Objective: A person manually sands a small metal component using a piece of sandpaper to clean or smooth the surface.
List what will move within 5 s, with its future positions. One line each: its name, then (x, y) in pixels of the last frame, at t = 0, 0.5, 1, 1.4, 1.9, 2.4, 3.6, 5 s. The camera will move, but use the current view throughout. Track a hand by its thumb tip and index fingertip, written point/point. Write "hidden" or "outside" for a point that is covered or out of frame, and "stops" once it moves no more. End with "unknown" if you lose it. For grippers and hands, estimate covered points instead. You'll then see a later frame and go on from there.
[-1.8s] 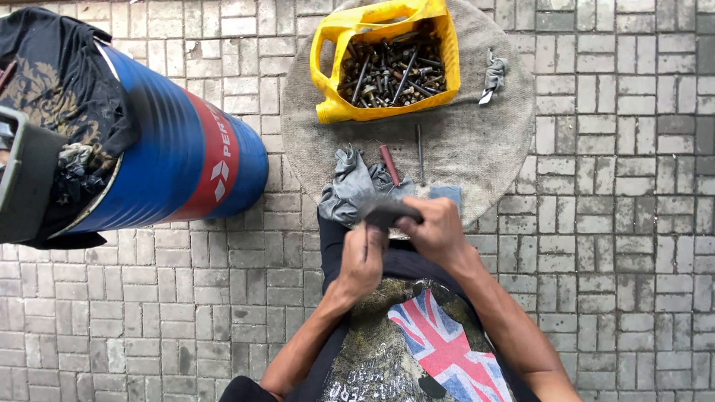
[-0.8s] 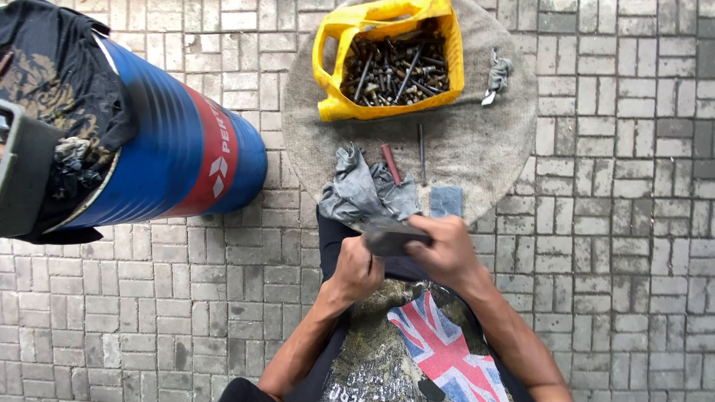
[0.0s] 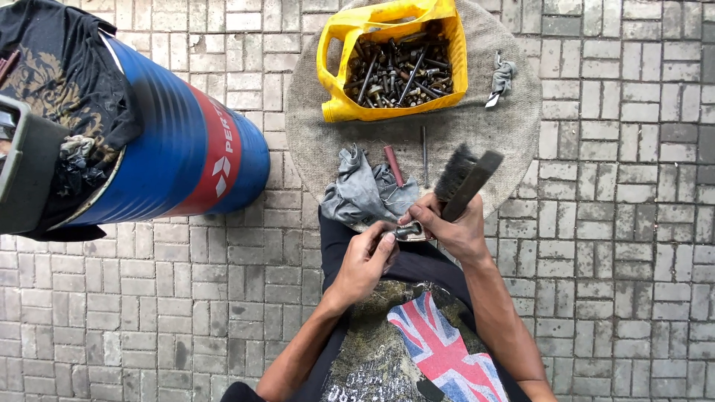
dark wooden-handled wire brush: (464, 189) (438, 214) (431, 216) (411, 220) (416, 209) (419, 209) (404, 218) (414, 206)
small metal bolt: (400, 228) (388, 216) (381, 210) (379, 211) (370, 208) (377, 206) (376, 215) (367, 213)
left hand: (389, 233)/(401, 243) (378, 220)/(391, 228) (367, 215)/(384, 226) (367, 220)/(381, 234) (359, 215)/(377, 229) (363, 217)/(388, 215) (374, 224)/(388, 231) (353, 224)/(377, 244)
right hand: (413, 206)/(429, 226) (415, 225)/(432, 242) (442, 215)/(434, 246) (415, 222)/(424, 247) (425, 208)/(424, 243) (424, 215)/(429, 240) (406, 217)/(421, 240) (417, 209)/(426, 238)

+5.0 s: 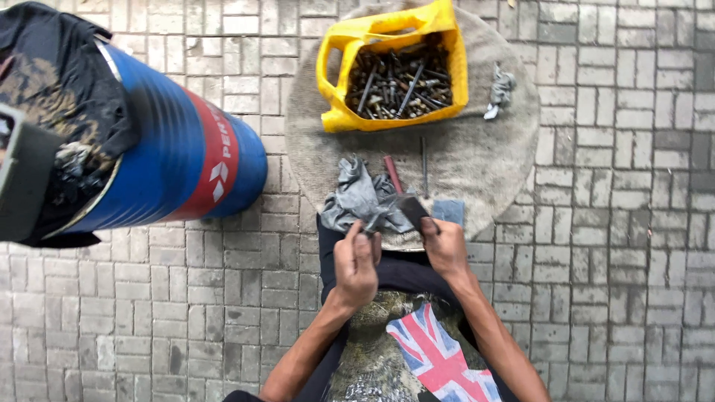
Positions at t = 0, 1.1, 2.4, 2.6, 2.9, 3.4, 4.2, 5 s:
dark wooden-handled wire brush: (417, 216) (435, 216) (397, 224) (421, 215) (398, 227) (393, 223) (393, 221) (411, 218)
left hand: (358, 234)/(381, 254) (349, 211)/(361, 235) (376, 226)/(384, 221) (358, 224)/(376, 218) (382, 232)/(389, 242) (384, 235)/(395, 234) (356, 228)/(375, 234) (372, 227)/(384, 224)
right hand: (421, 219)/(428, 248) (442, 215)/(434, 253) (399, 227)/(414, 246) (430, 218)/(436, 249) (398, 227)/(414, 244) (392, 223)/(414, 244) (404, 227)/(420, 253) (417, 218)/(418, 250)

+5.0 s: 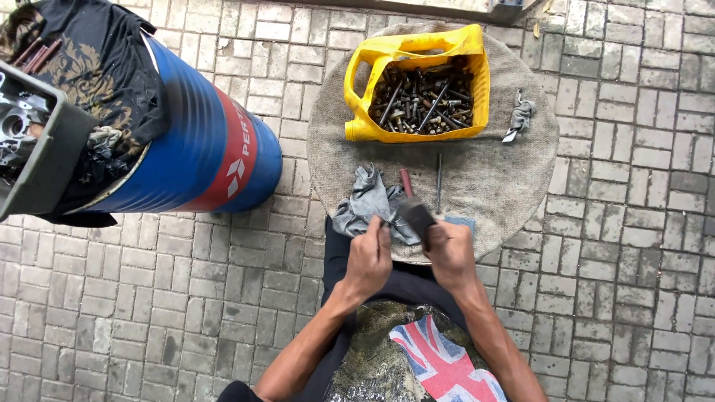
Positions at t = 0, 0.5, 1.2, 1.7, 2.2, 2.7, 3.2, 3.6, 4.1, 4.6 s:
dark wooden-handled wire brush: (421, 222) (433, 218) (402, 218) (390, 209) (390, 204) (412, 210) (413, 214) (399, 213) (401, 206) (401, 206)
small metal bolt: (385, 222) (390, 214) (385, 231) (372, 212) (359, 195) (366, 189) (365, 190) (364, 197) (359, 192) (332, 175)
left hand: (381, 228)/(394, 227) (382, 223)/(392, 222) (367, 216)/(385, 218) (369, 214)/(378, 221) (357, 199)/(369, 209) (353, 196)/(364, 209) (352, 196)/(365, 207) (348, 203)/(365, 206) (345, 198)/(367, 218) (312, 182)/(337, 213)
right hand: (427, 223)/(425, 255) (441, 216)/(439, 254) (407, 214)/(415, 250) (393, 206)/(397, 244) (398, 199)/(390, 238) (424, 205)/(409, 247) (419, 209)/(412, 247) (410, 207)/(406, 245) (413, 210)/(407, 246) (409, 207)/(403, 242)

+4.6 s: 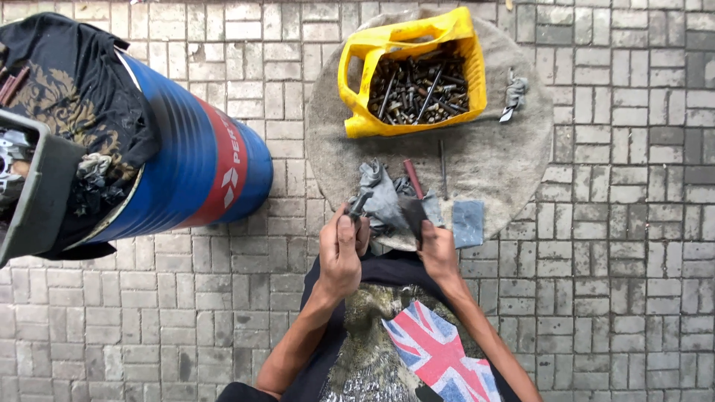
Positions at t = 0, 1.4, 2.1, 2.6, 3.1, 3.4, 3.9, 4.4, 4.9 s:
dark wooden-handled wire brush: (414, 218) (447, 196) (401, 225) (439, 187) (440, 199) (445, 197) (455, 200) (458, 194) (448, 182)
small metal bolt: (359, 205) (395, 221) (376, 221) (384, 196) (380, 201) (383, 202) (390, 212) (396, 219) (403, 223)
left hand: (341, 216)/(368, 242) (386, 226)/(389, 250) (369, 219)/(383, 244) (381, 205)/(392, 217) (393, 207)/(404, 198) (396, 209)/(405, 196) (396, 221)/(393, 207) (385, 220)/(385, 215) (392, 232)/(405, 238)
right hand: (423, 219)/(420, 252) (403, 211)/(422, 232) (393, 225)/(409, 245) (399, 195)/(418, 217) (396, 211)/(407, 224) (397, 209)/(419, 227) (412, 214)/(423, 230) (417, 210)/(426, 226) (414, 205)/(425, 215)

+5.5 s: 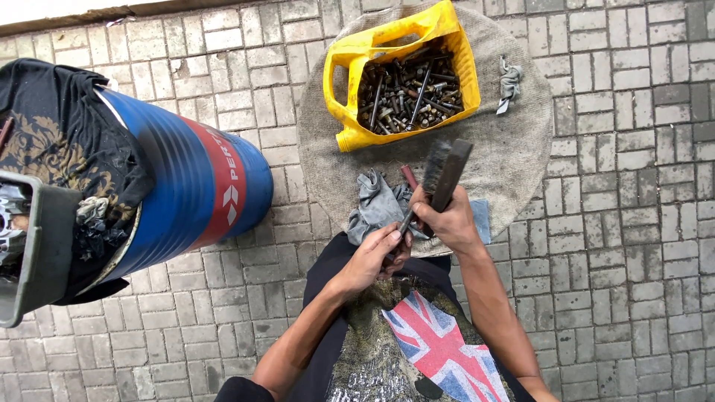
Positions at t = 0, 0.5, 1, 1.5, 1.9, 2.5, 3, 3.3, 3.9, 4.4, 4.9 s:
dark wooden-handled wire brush: (445, 181) (429, 209) (411, 223) (400, 215) (423, 218) (410, 219) (430, 212) (414, 226) (418, 216) (413, 221) (410, 222)
small metal bolt: (404, 224) (388, 212) (387, 216) (378, 219) (375, 212) (380, 213) (388, 212) (385, 218) (383, 209) (385, 219) (380, 215)
left hand: (397, 230)/(407, 241) (384, 223)/(391, 238) (381, 223)/(392, 221) (382, 227)/(392, 233) (374, 227)/(380, 231) (375, 224)/(387, 234) (379, 224)/(389, 235) (388, 225)/(392, 225) (382, 222)/(387, 227) (389, 224)/(391, 221) (376, 219)/(385, 224)
right hand: (412, 205)/(415, 210) (408, 223)/(433, 238) (421, 218)/(433, 245) (406, 206)/(414, 234) (438, 211)/(431, 247) (420, 219)/(417, 242) (447, 208)/(432, 239) (415, 223)/(419, 239) (426, 216)/(428, 245) (421, 214)/(424, 245) (423, 218)/(423, 256)

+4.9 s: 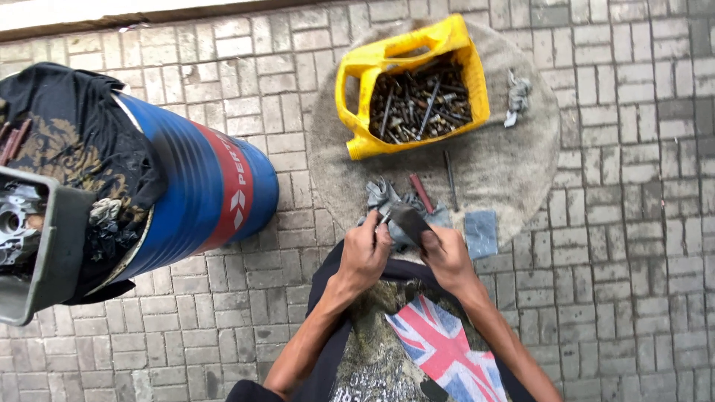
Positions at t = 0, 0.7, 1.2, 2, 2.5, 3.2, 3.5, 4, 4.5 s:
dark wooden-handled wire brush: (414, 226) (424, 227) (416, 225) (404, 220) (422, 215) (399, 226) (420, 222) (421, 231) (419, 228)
small metal bolt: (384, 219) (385, 214) (385, 203) (378, 219) (382, 216) (372, 219) (383, 221) (384, 218) (389, 214)
left hand: (381, 222)/(390, 228) (378, 227)/(382, 234) (377, 213)/(389, 224) (378, 223)/(389, 224) (378, 226)/(383, 233) (364, 221)/(381, 232) (379, 230)/(383, 240) (377, 228)/(385, 239) (379, 227)/(389, 238)
right hand: (427, 222)/(427, 260) (435, 227)/(431, 261) (428, 225)/(432, 262) (412, 217)/(418, 251) (428, 211)/(421, 247) (413, 222)/(412, 260) (433, 212)/(420, 254) (434, 221)/(425, 267) (430, 225)/(426, 268)

